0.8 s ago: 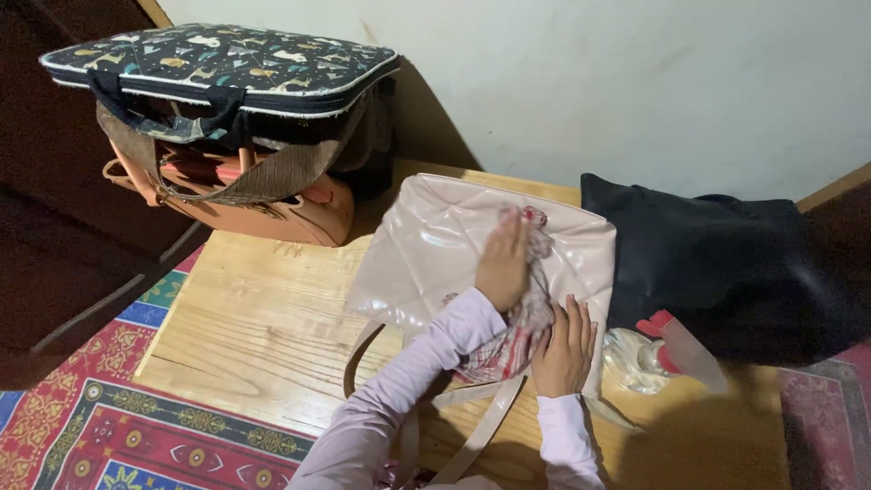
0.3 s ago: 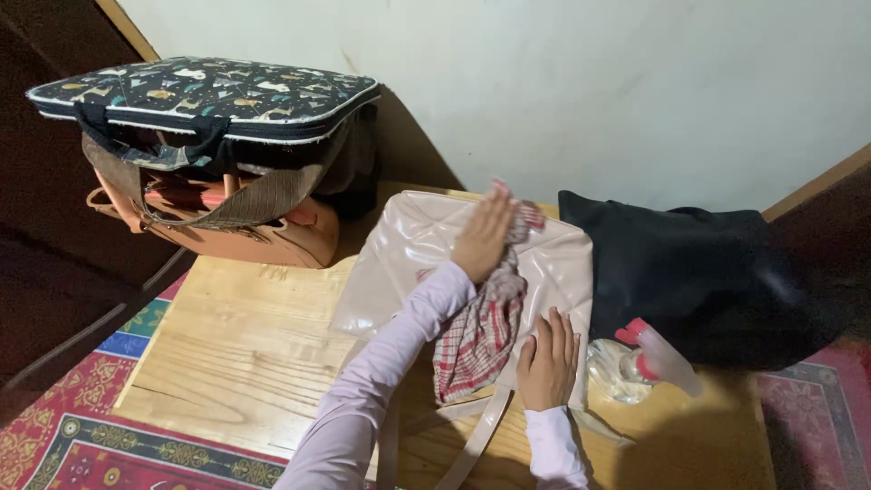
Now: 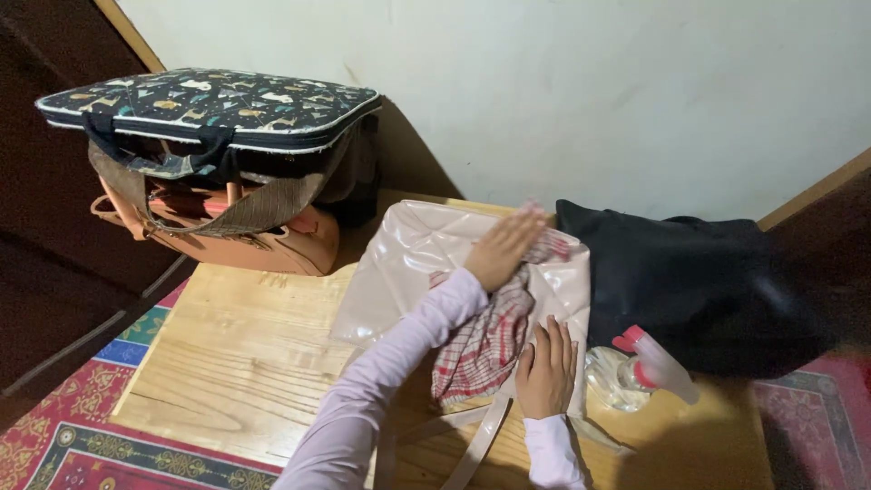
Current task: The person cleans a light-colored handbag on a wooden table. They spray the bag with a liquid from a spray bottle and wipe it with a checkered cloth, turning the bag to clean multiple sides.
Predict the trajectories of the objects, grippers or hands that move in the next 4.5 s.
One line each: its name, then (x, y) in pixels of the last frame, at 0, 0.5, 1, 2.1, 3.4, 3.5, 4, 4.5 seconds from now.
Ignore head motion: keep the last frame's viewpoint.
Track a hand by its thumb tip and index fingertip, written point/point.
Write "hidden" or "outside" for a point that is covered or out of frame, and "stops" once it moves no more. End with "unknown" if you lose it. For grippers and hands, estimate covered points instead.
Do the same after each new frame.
red and white checkered cloth: (493, 316) (474, 308) (491, 310) (511, 298) (493, 341) (496, 338) (461, 350) (495, 370)
left hand: (522, 247)/(542, 222) (491, 227)/(512, 201) (516, 232)/(537, 214) (560, 245)/(572, 231) (553, 306)/(568, 269) (559, 306)/(579, 272) (502, 309)/(498, 270) (547, 348)/(569, 320)
right hand: (532, 348)/(536, 325) (531, 344)/(534, 323) (532, 347)/(536, 326) (529, 347)/(534, 326) (533, 350)/(538, 325) (534, 352)/(540, 326) (554, 349)/(546, 329) (564, 361)/(558, 348)

